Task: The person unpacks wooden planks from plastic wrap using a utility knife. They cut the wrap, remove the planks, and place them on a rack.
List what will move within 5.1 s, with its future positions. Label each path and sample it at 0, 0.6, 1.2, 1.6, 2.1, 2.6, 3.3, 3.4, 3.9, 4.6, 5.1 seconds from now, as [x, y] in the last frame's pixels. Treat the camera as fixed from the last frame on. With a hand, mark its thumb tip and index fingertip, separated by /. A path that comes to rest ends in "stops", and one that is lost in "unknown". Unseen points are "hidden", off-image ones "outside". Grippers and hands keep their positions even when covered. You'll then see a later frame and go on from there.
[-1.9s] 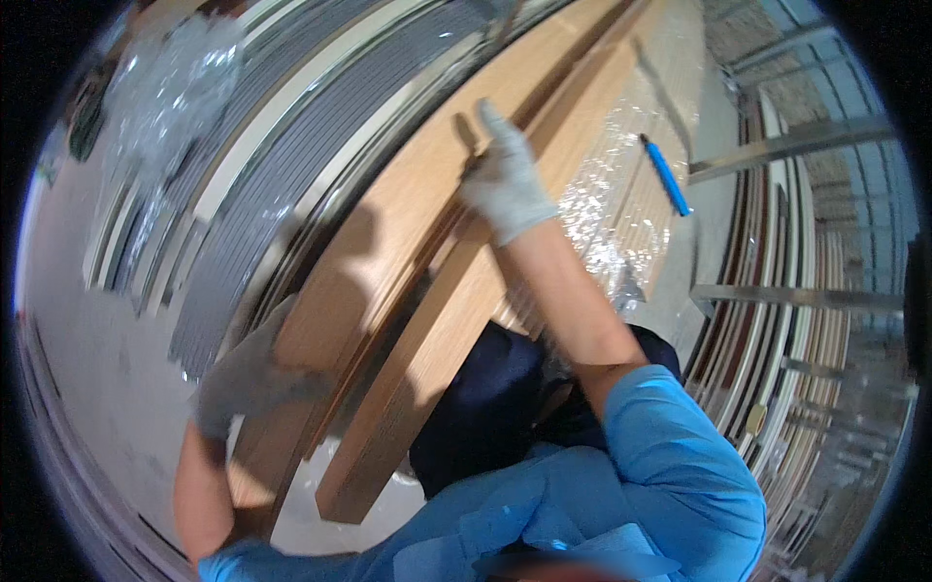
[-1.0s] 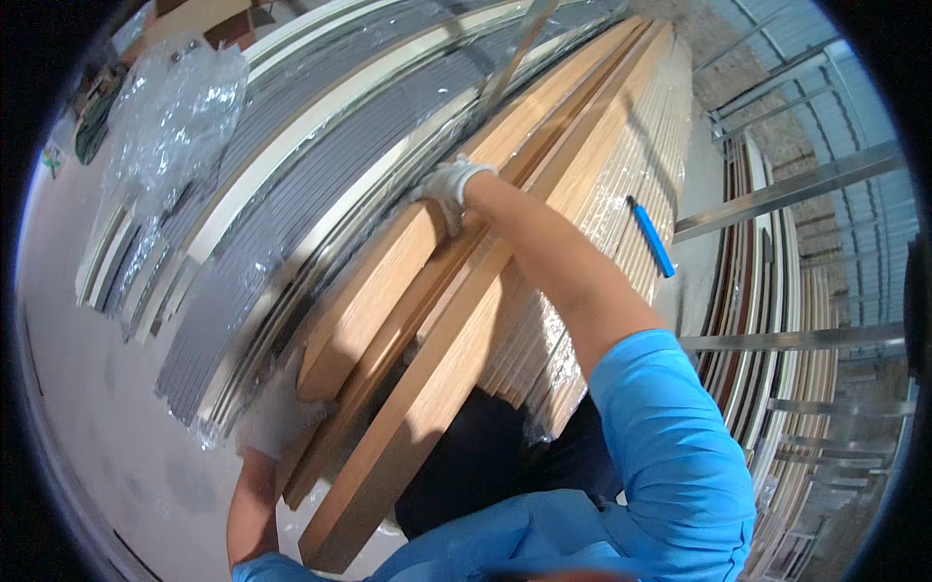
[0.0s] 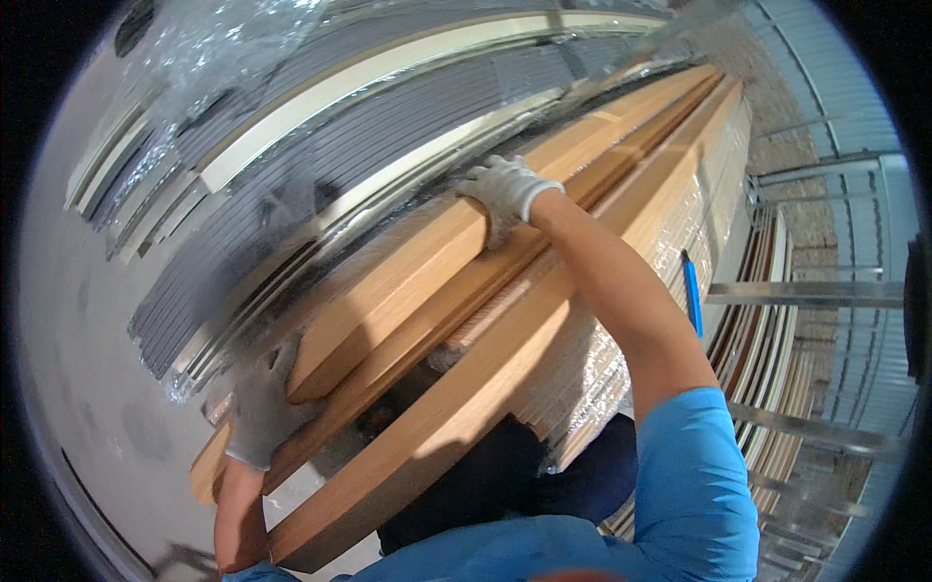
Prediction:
bunch of light wooden planks: [454, 233] [450, 228] [451, 221] [456, 220] [446, 210] [450, 209] [442, 216] [441, 217] [440, 213] [447, 212] [440, 212]
left hand: [314, 407]/[293, 331] [318, 407]/[296, 334] [317, 395]/[293, 325] [313, 403]/[289, 334] [298, 374]/[277, 309] [307, 381]/[278, 321] [310, 388]/[268, 332] [307, 388]/[267, 332] [306, 384]/[283, 322] [312, 385]/[277, 324] [305, 386]/[285, 328]
right hand: [502, 246]/[464, 194] [507, 243]/[463, 190] [497, 243]/[459, 194] [499, 240]/[460, 188] [478, 231]/[443, 175] [478, 219]/[439, 179] [467, 214]/[440, 183] [467, 213]/[439, 181] [465, 192]/[439, 182] [470, 192]/[452, 183] [466, 193]/[450, 180]

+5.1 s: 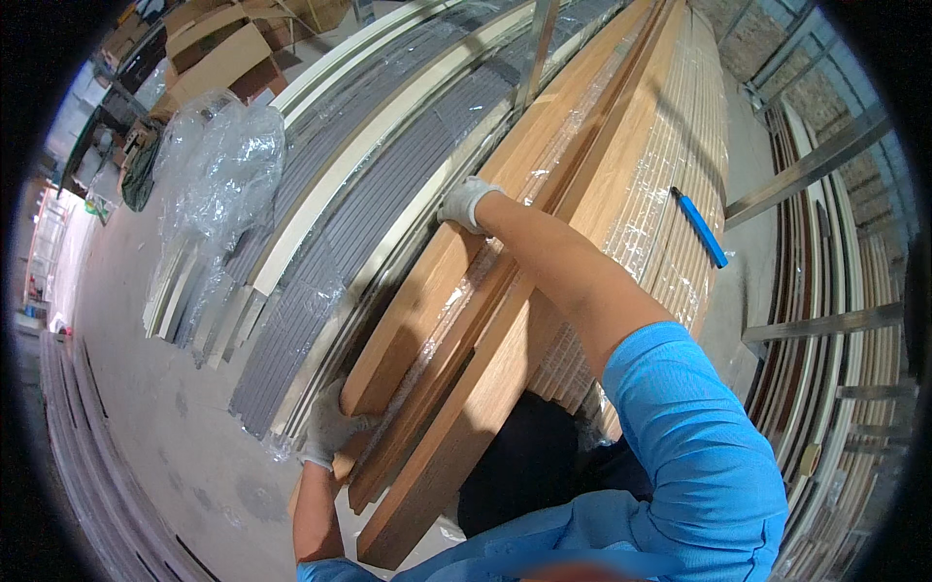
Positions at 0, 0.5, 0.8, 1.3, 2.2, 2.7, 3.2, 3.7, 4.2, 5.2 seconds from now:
bunch of light wooden planks: [447, 250] [448, 245] [449, 246] [454, 244] [465, 234] [460, 236] [467, 238] [470, 215] [473, 216] [503, 192]
bunch of light wooden planks: [524, 314] [524, 314] [524, 314] [524, 314] [524, 314] [524, 314] [524, 314] [524, 314] [524, 314] [564, 239]
left hand: [380, 421]/[356, 381] [373, 418]/[358, 386] [373, 417]/[355, 386] [374, 415]/[355, 382] [383, 418]/[347, 382] [384, 421]/[346, 384] [387, 426]/[344, 385] [405, 394]/[361, 359] [405, 376]/[377, 339] [458, 486]/[415, 447]
right hand: [466, 226]/[451, 220] [460, 222]/[446, 214] [465, 221]/[450, 216] [480, 225]/[438, 202] [535, 214]/[518, 185] [480, 203]/[454, 196] [490, 215]/[468, 206] [497, 195]/[473, 182] [508, 171]/[476, 152] [606, 145]/[631, 145]

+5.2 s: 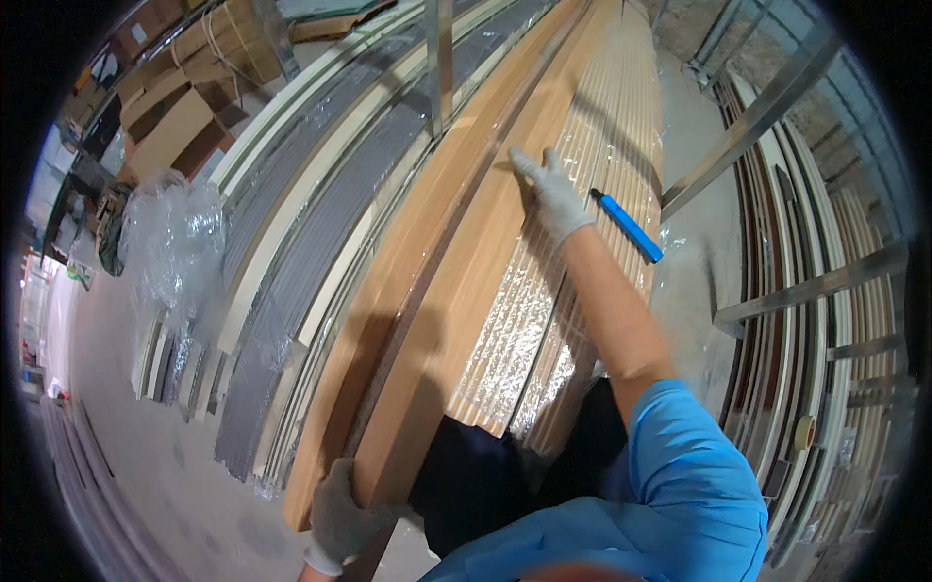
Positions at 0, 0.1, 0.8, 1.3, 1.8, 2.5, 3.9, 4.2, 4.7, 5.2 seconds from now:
bunch of light wooden planks: [473, 262] [478, 250] [475, 238] [421, 242] [397, 247] [390, 269] [370, 291] [347, 314] stops
left hand: [404, 505]/[363, 472] [407, 500]/[369, 472] [409, 497]/[374, 475] [352, 489]/[321, 472] [339, 433]/[316, 410] [343, 426]/[324, 395] [339, 421]/[304, 383] [364, 435]/[324, 406] [376, 462]/[363, 450] [354, 454]/[345, 452]
right hand: [509, 157]/[546, 149] [502, 157]/[541, 147] [487, 169]/[529, 144] [438, 174]/[484, 151] [419, 172]/[458, 153] [420, 186]/[440, 171] [425, 200]/[446, 178] [421, 195]/[435, 160] [407, 251]/[404, 219] [401, 235]/[442, 181]

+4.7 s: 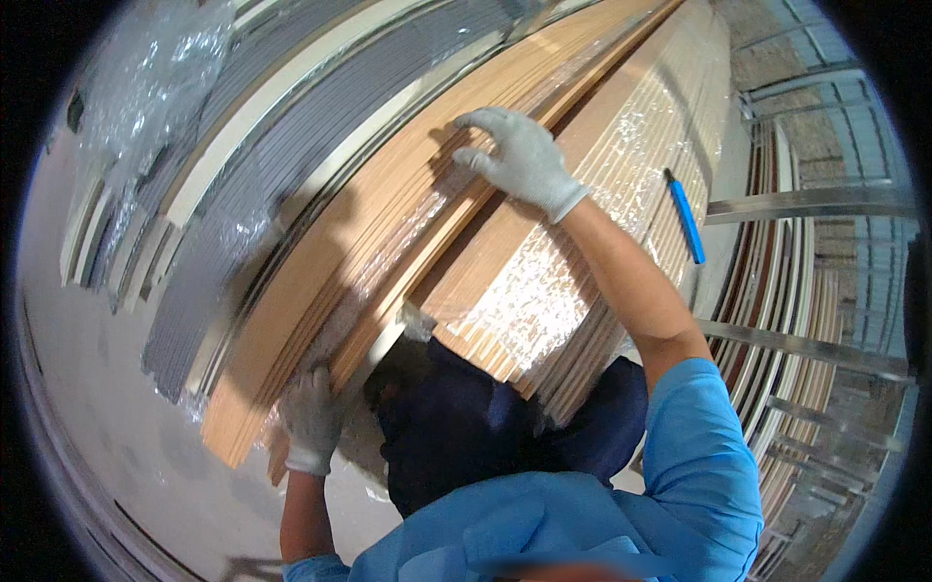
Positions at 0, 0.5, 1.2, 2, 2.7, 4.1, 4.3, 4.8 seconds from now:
bunch of light wooden planks: [390, 196] [390, 196] [390, 196] [390, 196] [390, 196] [390, 196] [390, 196] [389, 167]
bunch of light wooden planks: [454, 215] [449, 207] [469, 162] [465, 169] [468, 160] [432, 187] stops
left hand: [335, 394]/[323, 377] [316, 384]/[306, 382] [301, 420]/[272, 384] [323, 352]/[326, 348] [339, 387]/[313, 354] [282, 314]/[265, 287] [276, 299]/[259, 280] [284, 329]/[276, 310]
right hand: [458, 152]/[464, 114] [458, 131]/[523, 92] [515, 94]/[527, 85] [492, 118]/[518, 109] [489, 121]/[501, 98] [474, 101]/[462, 105] [479, 100]/[470, 99] [481, 99]/[471, 98]

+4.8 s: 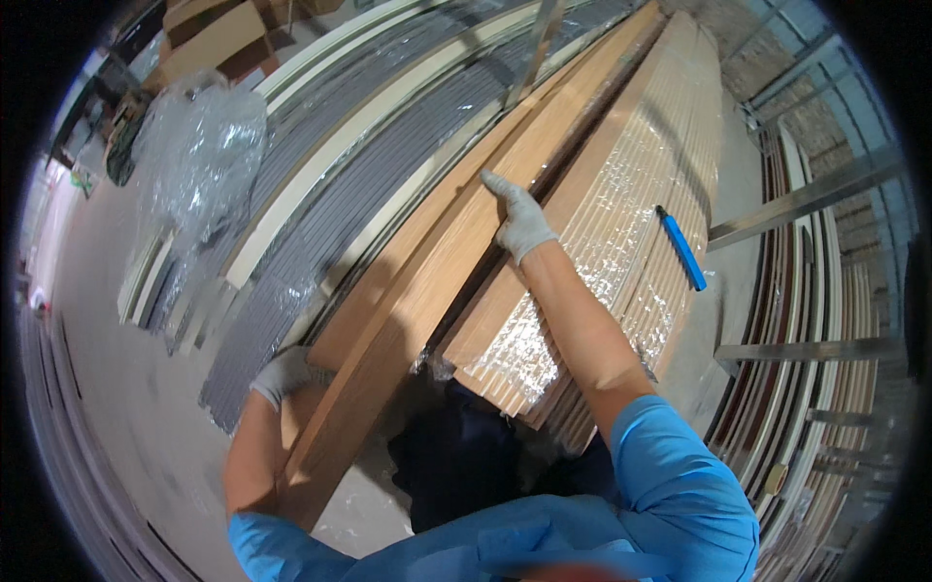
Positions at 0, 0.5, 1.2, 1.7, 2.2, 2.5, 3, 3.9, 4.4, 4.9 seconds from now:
bunch of light wooden planks: [457, 250] [451, 245] [451, 246] [459, 243] [458, 249] [455, 257] [440, 278] [438, 289] [430, 291] [432, 307]
left hand: [331, 377]/[324, 362] [326, 375]/[332, 348] [345, 365]/[335, 344] [345, 368]/[346, 339] [360, 399]/[361, 354] [374, 400]/[365, 352] [378, 401]/[363, 346] [391, 400]/[367, 345] [385, 395]/[368, 348] [368, 366]/[368, 361]
right hand: [482, 173]/[476, 171] [482, 173]/[474, 170] [485, 171]/[477, 170] [483, 174]/[481, 179] [479, 176]/[483, 193] [474, 178]/[483, 192] [412, 238]/[430, 198] [395, 390]/[386, 383] [394, 380]/[385, 367] [402, 395]/[412, 380]

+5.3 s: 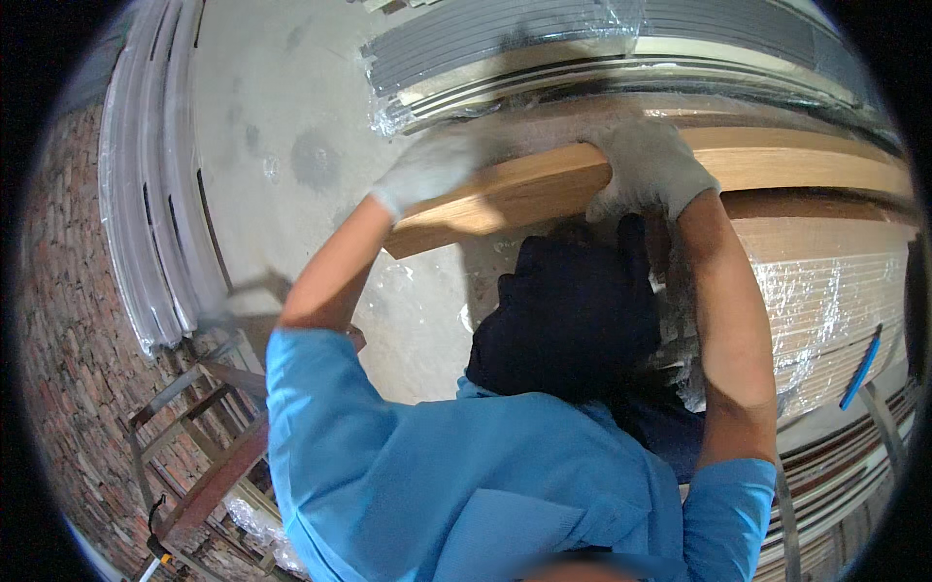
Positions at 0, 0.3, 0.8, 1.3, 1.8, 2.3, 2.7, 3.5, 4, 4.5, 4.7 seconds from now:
bunch of light wooden planks: [706, 160] [713, 158] [741, 155] [734, 130] [734, 116] [727, 117] [726, 119] [747, 140] [751, 146] [745, 131] [745, 120]
left hand: [475, 150]/[489, 128] [353, 197]/[411, 195] [372, 194]/[406, 187] [358, 180]/[382, 167] [358, 154]/[387, 145] [357, 146]/[387, 141] [363, 160]/[388, 150] [367, 194]/[389, 172] [396, 213]/[387, 193] [379, 187]/[379, 172] [358, 169]/[377, 158]
right hand: [600, 206]/[591, 138] [606, 213]/[592, 144] [609, 214]/[595, 161] [606, 184]/[580, 119] [591, 152]/[578, 103] [588, 154]/[571, 99] [597, 168]/[575, 100] [644, 185]/[618, 109] [641, 159]/[619, 114] [642, 168]/[614, 99] [638, 159]/[609, 90]

